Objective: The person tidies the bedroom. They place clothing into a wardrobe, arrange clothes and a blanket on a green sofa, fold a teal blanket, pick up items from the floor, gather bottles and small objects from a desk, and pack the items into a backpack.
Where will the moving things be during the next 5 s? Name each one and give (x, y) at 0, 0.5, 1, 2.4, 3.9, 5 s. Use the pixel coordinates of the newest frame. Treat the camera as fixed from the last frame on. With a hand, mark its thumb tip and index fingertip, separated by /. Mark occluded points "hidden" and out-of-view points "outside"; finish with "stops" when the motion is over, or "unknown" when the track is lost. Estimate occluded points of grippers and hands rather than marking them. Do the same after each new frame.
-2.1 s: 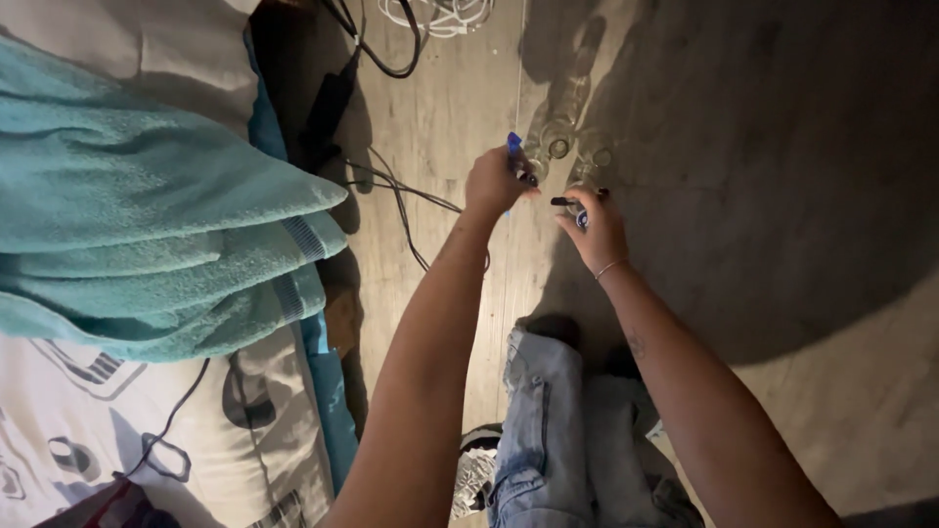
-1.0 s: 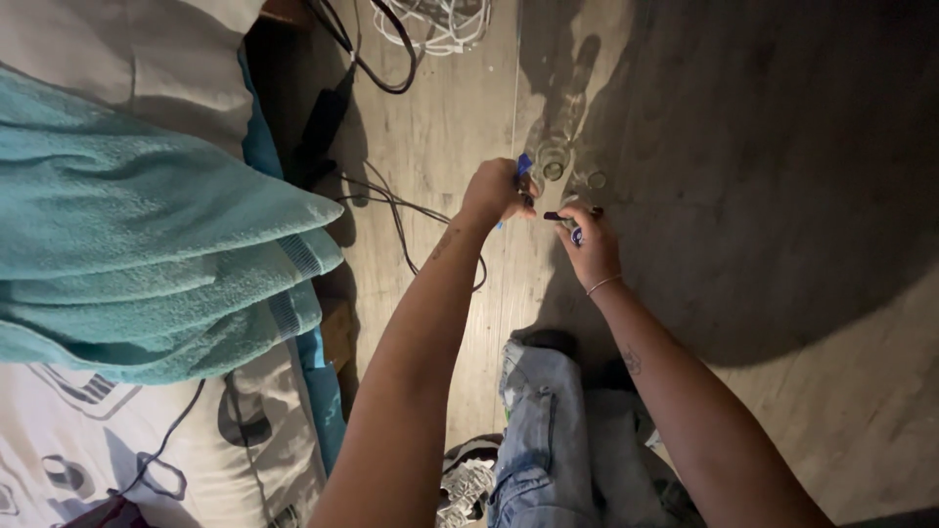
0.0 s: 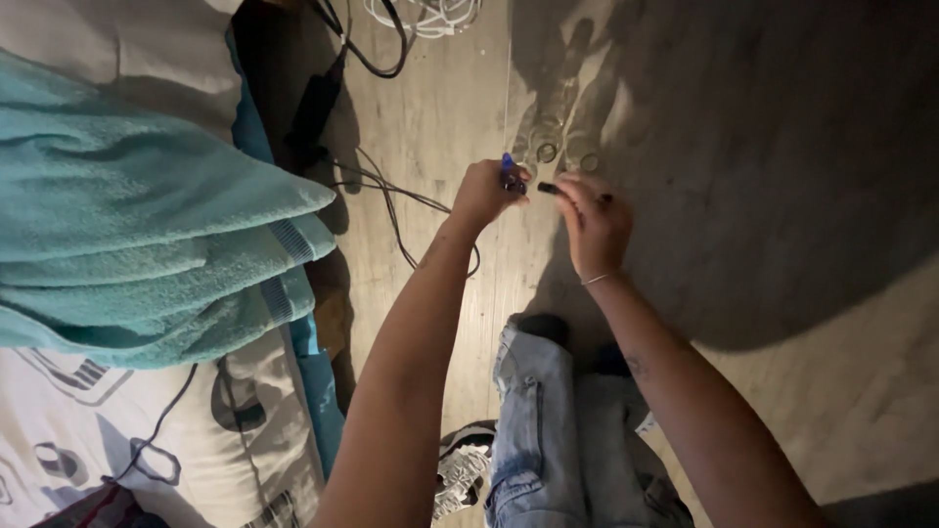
blue plastic wrapper: (508, 166) (508, 157) (510, 158) (436, 218) outside hidden
small black stick-shaped object: (550, 189) (546, 180) (542, 172) hidden (541, 186) hidden
left hand: (526, 201)/(524, 174) (532, 197)/(527, 181) (533, 186)/(526, 175) (484, 237)/(467, 213) outside/(600, 507) unknown
right hand: (561, 194)/(564, 180) (573, 172)/(575, 157) (534, 201)/(522, 190) (578, 256)/(595, 213) (554, 194)/(553, 175) outside

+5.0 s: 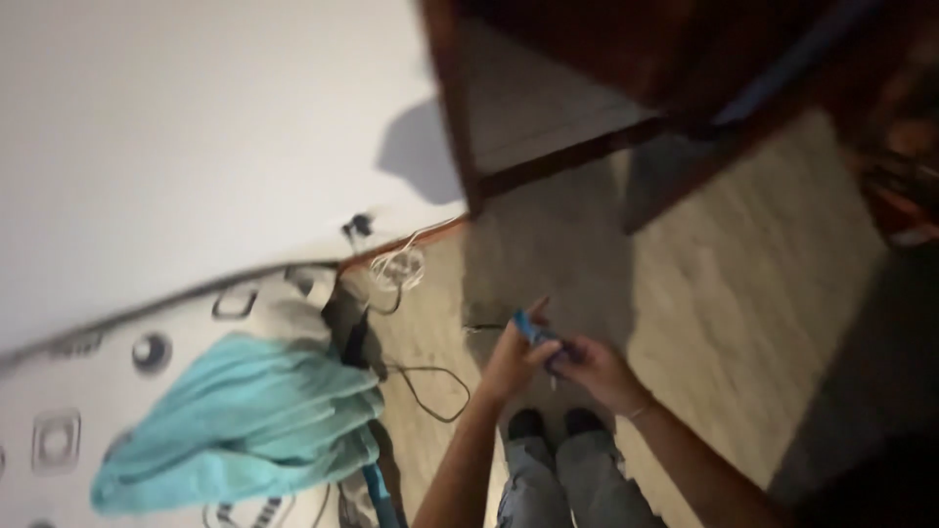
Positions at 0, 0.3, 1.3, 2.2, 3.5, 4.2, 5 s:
blue plastic wrapper: (530, 329) (773, 500) hidden hidden hidden hidden hidden
left hand: (548, 345)/(539, 305) (673, 414)/(666, 433) unknown
right hand: (559, 365)/(549, 353) (701, 462)/(694, 446) outside outside outside outside outside

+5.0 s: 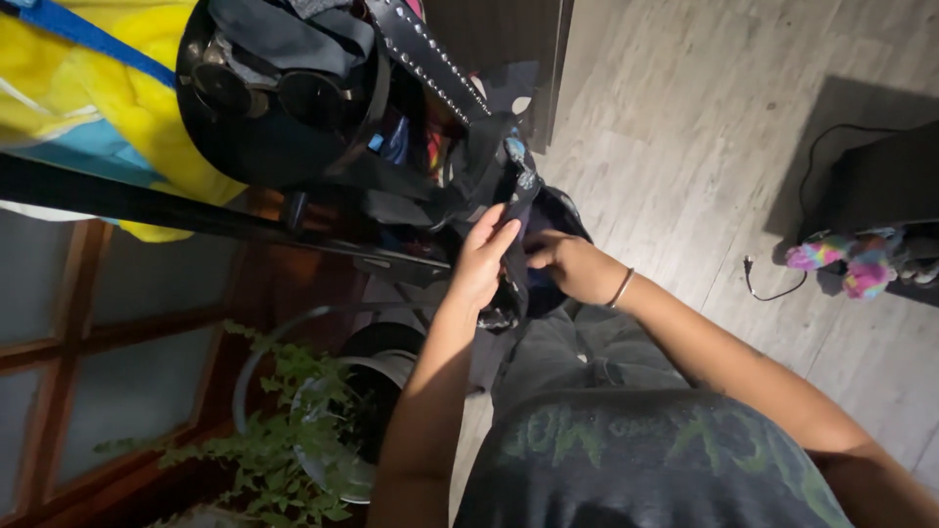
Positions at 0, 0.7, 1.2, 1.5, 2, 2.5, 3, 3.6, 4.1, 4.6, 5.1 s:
blue plastic wrapper: hidden (547, 269) (518, 257) stops
black patterned waist bag: (525, 242) (513, 234) (520, 243) (516, 252) (507, 254) (528, 234) (521, 226) (509, 225) (513, 230) (511, 237) (514, 239)
left hand: (510, 224)/(516, 205) (459, 234)/(471, 213) (462, 240)/(476, 219) (471, 240)/(481, 220) (453, 247)/(459, 226) (504, 275)/(495, 255) (447, 245)/(442, 229) (425, 239)/(421, 221) (424, 247)/(417, 223) (406, 256)/(393, 222) (411, 248)/(407, 220)
right hand: (560, 269)/(522, 261) (551, 295)/(548, 212) (555, 251)/(552, 227) (539, 306)/(510, 295) (564, 280)/(537, 265) (548, 277)/(524, 262) (561, 317)/(532, 296) (566, 307)/(529, 293) (572, 315)/(538, 308) (570, 351)/(531, 335) (563, 352)/(535, 339)

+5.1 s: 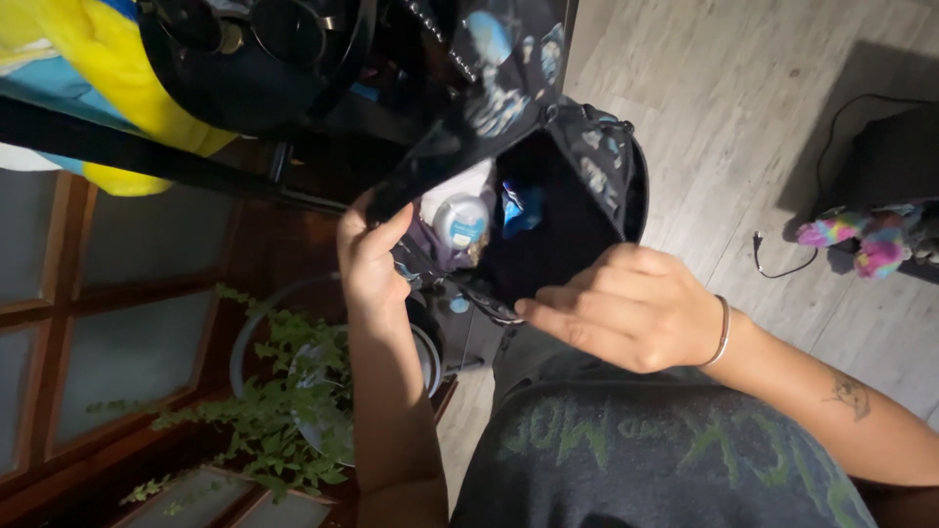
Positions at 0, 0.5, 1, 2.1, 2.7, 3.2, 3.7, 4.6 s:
black patterned waist bag: (511, 195) (504, 198) (508, 192) (504, 194) (510, 191) (499, 189) (500, 171) (504, 182)
left hand: (402, 206)/(398, 176) (407, 209)/(407, 184) (406, 201)/(412, 192) (372, 221)/(375, 197) (392, 236)/(396, 202) (515, 246)/(477, 193) (437, 243)/(419, 213) (422, 261)/(406, 250)
right hand: (559, 316)/(529, 301) (575, 282)/(563, 264) (587, 290)/(564, 272) (539, 281)/(497, 238) (548, 270)/(506, 239) (510, 229)/(514, 213) (575, 291)/(560, 258) (569, 294)/(537, 275)

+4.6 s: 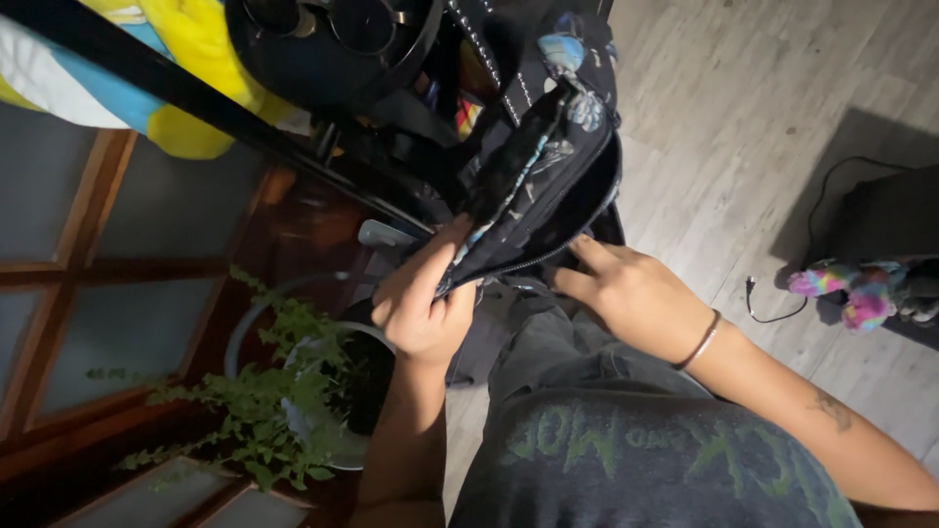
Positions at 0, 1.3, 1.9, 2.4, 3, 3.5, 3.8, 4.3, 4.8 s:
black patterned waist bag: (540, 183) (599, 203) (606, 215) (608, 223) (579, 207) (584, 211) (586, 211) (575, 207) (563, 197)
left hand: (459, 245)/(449, 231) (500, 264)/(490, 256) (502, 276)/(492, 269) (506, 290)/(491, 286) (479, 269)/(472, 247) (496, 279)/(490, 258) (506, 283)/(499, 270) (481, 273)/(477, 257) (470, 262)/(459, 245)
right hand: (586, 297)/(558, 277) (594, 285)/(581, 252) (586, 278)/(583, 244) (582, 303)/(575, 268) (600, 271)/(623, 266) (596, 308)/(613, 258) (598, 309)/(611, 256) (610, 278)/(625, 269) (613, 280)/(601, 246)

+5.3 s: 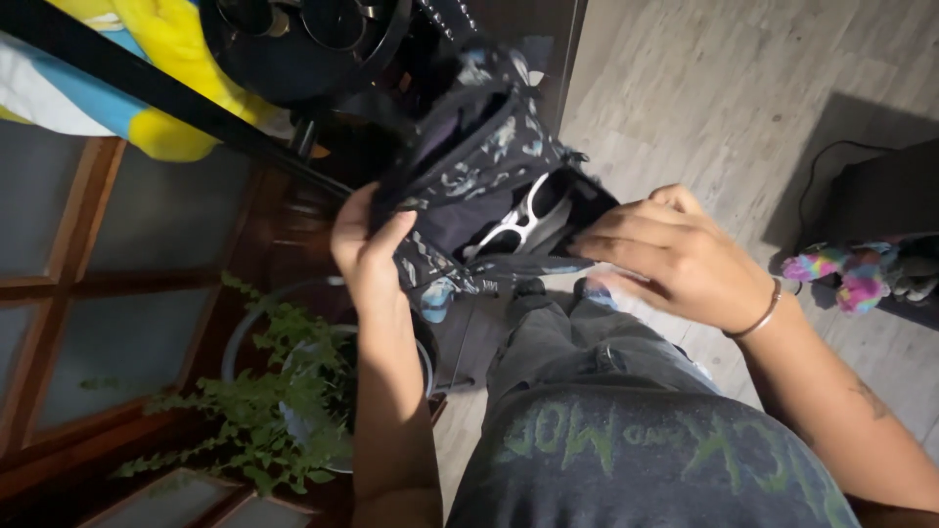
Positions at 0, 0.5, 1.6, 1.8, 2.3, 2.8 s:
black patterned waist bag: (484, 191) (522, 211) (535, 170) (513, 172) (528, 172) (511, 186)
left hand: (405, 210)/(384, 183) (524, 285)/(472, 193) (471, 250)/(448, 231) (453, 249)/(433, 230) (467, 250)/(449, 226) (480, 228)/(463, 198)
right hand: (590, 297)/(575, 244) (541, 225)/(544, 204) (542, 301)/(549, 265) (557, 296)/(561, 270) (551, 288)/(557, 254) (565, 267)/(547, 219)

